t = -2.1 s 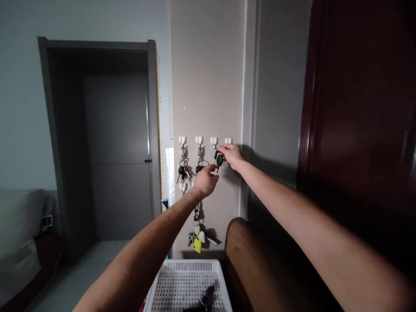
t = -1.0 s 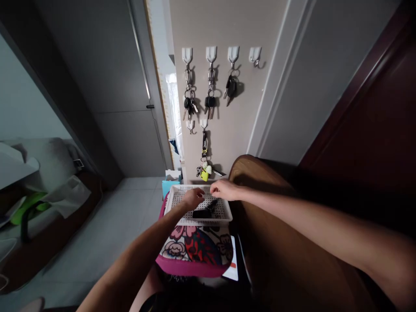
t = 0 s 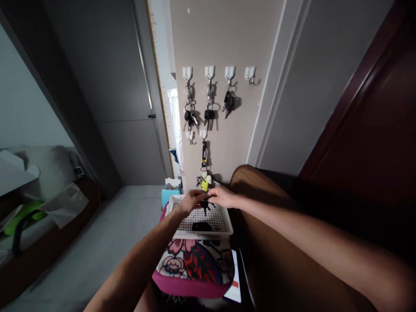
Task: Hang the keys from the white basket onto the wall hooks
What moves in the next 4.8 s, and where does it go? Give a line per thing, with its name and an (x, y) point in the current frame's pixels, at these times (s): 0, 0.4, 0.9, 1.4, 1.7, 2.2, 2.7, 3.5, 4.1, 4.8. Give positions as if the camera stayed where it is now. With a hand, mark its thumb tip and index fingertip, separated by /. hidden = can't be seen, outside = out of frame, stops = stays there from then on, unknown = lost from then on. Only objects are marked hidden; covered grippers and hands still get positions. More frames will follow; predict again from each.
black keys on linked rings: (205, 204) (206, 191) (202, 190) (217, 164) (246, 114) (249, 103) (246, 105) stops
black key fob with dark strap: (202, 227) (202, 227) (202, 227) (202, 227) (202, 227) (202, 227) (202, 227) (203, 223) (202, 217) (198, 207)
left hand: (206, 196)/(206, 198) (203, 194)/(204, 192) (206, 185)/(209, 181) (215, 161)/(215, 156) (214, 151)/(216, 146) (217, 155)/(220, 151) (197, 210)/(199, 203) (196, 228)/(200, 222) (202, 228)/(200, 216) (206, 189)/(206, 192)
right hand: (210, 201)/(209, 203) (212, 187)/(209, 191) (211, 185)/(207, 187) (221, 152)/(221, 155) (244, 100)/(244, 100) (251, 84)/(248, 86) (215, 177)/(211, 175) (209, 224)/(207, 221) (207, 197)/(206, 196) (198, 181)/(200, 182)

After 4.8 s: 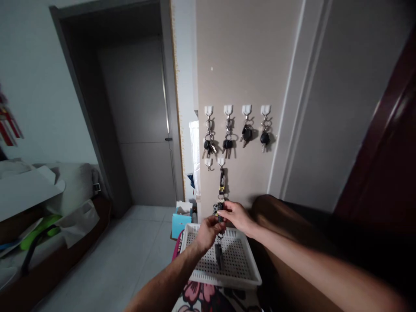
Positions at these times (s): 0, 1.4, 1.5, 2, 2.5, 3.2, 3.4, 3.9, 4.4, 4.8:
black key fob with dark strap: (219, 243) (207, 199) (205, 201) (209, 199) stops
left hand: (225, 221)/(225, 224) (209, 183)/(212, 186) (208, 185)/(211, 185) (206, 177)/(209, 166) (206, 178)/(210, 166) (200, 175)/(205, 173) (201, 176)/(204, 175) (202, 175)/(205, 174) (193, 180)/(198, 176) (211, 149)/(204, 146)
right hand: (217, 211)/(219, 212) (206, 173)/(211, 175) (206, 174)/(211, 176) (225, 177)/(219, 168) (220, 177)/(214, 170) (215, 175)/(211, 176) (213, 175)/(210, 175) (214, 174)/(210, 174) (220, 176)/(214, 177) (225, 148)/(229, 147)

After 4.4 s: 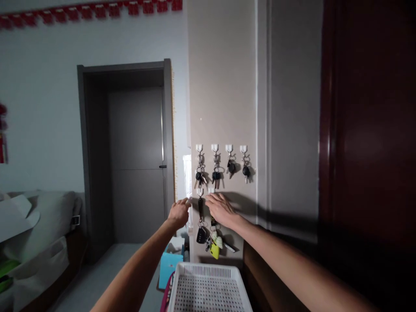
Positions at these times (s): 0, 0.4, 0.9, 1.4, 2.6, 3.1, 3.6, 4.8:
black and silver keys on metal clip: (200, 173) (200, 173) (200, 151) hidden hidden hidden hidden hidden
black-headed keys on metal clip: (216, 172) (217, 173) (214, 144) hidden hidden hidden hidden hidden
small bunch of black keys: (231, 166) (231, 166) (231, 166) (231, 166) (231, 165) (224, 149) (226, 163) hidden
black keys on linked rings: (246, 171) (246, 171) (246, 171) (246, 171) (238, 161) (230, 142) (232, 157) hidden
left hand: (185, 210)/(191, 206) (203, 180)/(197, 176) (199, 152)/(202, 151) (218, 214)/(218, 204) (231, 171)/(229, 163) (225, 154)/(229, 148) (231, 170)/(234, 163) (203, 215)/(203, 214)
right hand: (211, 206)/(206, 207) (215, 179)/(218, 178) (217, 147)/(213, 152) (225, 223)/(222, 221) (235, 164)/(233, 168) (228, 144)/(224, 148) (229, 160)/(226, 162) (212, 209)/(214, 211)

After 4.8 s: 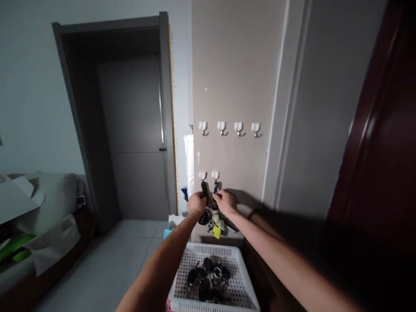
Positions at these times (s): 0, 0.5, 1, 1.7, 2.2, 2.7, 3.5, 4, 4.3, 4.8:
black key fob with dark strap: (205, 211) (207, 208) (195, 265) (202, 286) (204, 296) (203, 287) (197, 284) (194, 282) stops
keychain with yellow tag and strap: (216, 222) (214, 232) (214, 216) (210, 261) (209, 260) (209, 260) (207, 257) (210, 262) (215, 249) (227, 220)
left hand: (205, 199)/(204, 197) (206, 189)/(208, 191) (192, 254)/(195, 257) (193, 275)/(197, 272) (201, 278)/(198, 275) (211, 292)/(207, 279) (209, 277)/(209, 266) (202, 233)/(197, 222) (210, 202)/(203, 195) (217, 183)/(217, 179)
right hand: (215, 192)/(216, 195) (215, 180)/(214, 185) (213, 187)/(212, 188) (231, 269)/(227, 273) (220, 272)/(214, 270) (227, 282)/(220, 277) (212, 288)/(211, 279) (211, 248)/(207, 248) (214, 221)/(211, 221) (224, 197)/(221, 197)

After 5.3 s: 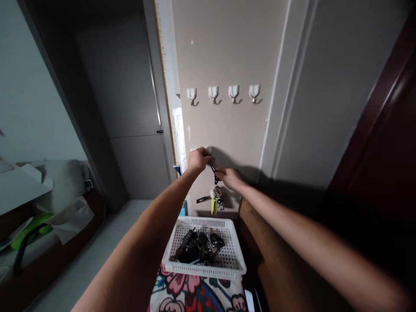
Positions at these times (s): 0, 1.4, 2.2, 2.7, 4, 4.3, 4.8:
black key fob with dark strap: (188, 250) (191, 243) (194, 236) (202, 190) (196, 190) stops
left hand: (210, 158)/(210, 155) (188, 241)/(192, 232) (192, 201)/(192, 196) (194, 159)/(195, 158) (194, 213)/(197, 208) (192, 240)/(196, 232) (190, 240)/(194, 231)
right hand: (215, 173)/(213, 176) (202, 243)/(200, 242) (189, 218)/(191, 221) (196, 175)/(195, 176) (203, 209)/(200, 207) (211, 242)/(207, 240) (215, 251)/(210, 244)

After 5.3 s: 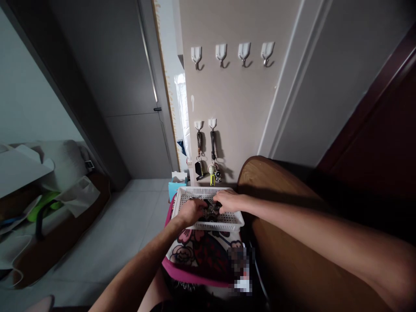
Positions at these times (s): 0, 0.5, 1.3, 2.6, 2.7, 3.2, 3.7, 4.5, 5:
black and silver keys on metal clip: hidden hidden (214, 198) (207, 191) (206, 190) (217, 184) (213, 168) (202, 98) (201, 98)
left hand: (201, 212)/(207, 207) (209, 220)/(212, 215) (212, 196)/(211, 198) (202, 185)/(203, 188) (204, 185)/(205, 187) (216, 184)/(216, 180) (215, 155)/(210, 158) (198, 103)/(197, 95) (196, 123)/(197, 115)
right hand: (222, 215)/(216, 208) (222, 212)/(216, 208) (212, 189)/(210, 190) (212, 195)/(206, 188) (212, 190)/(207, 188) (216, 174)/(212, 173) (213, 161)/(210, 162) (196, 80)/(196, 82) unknown

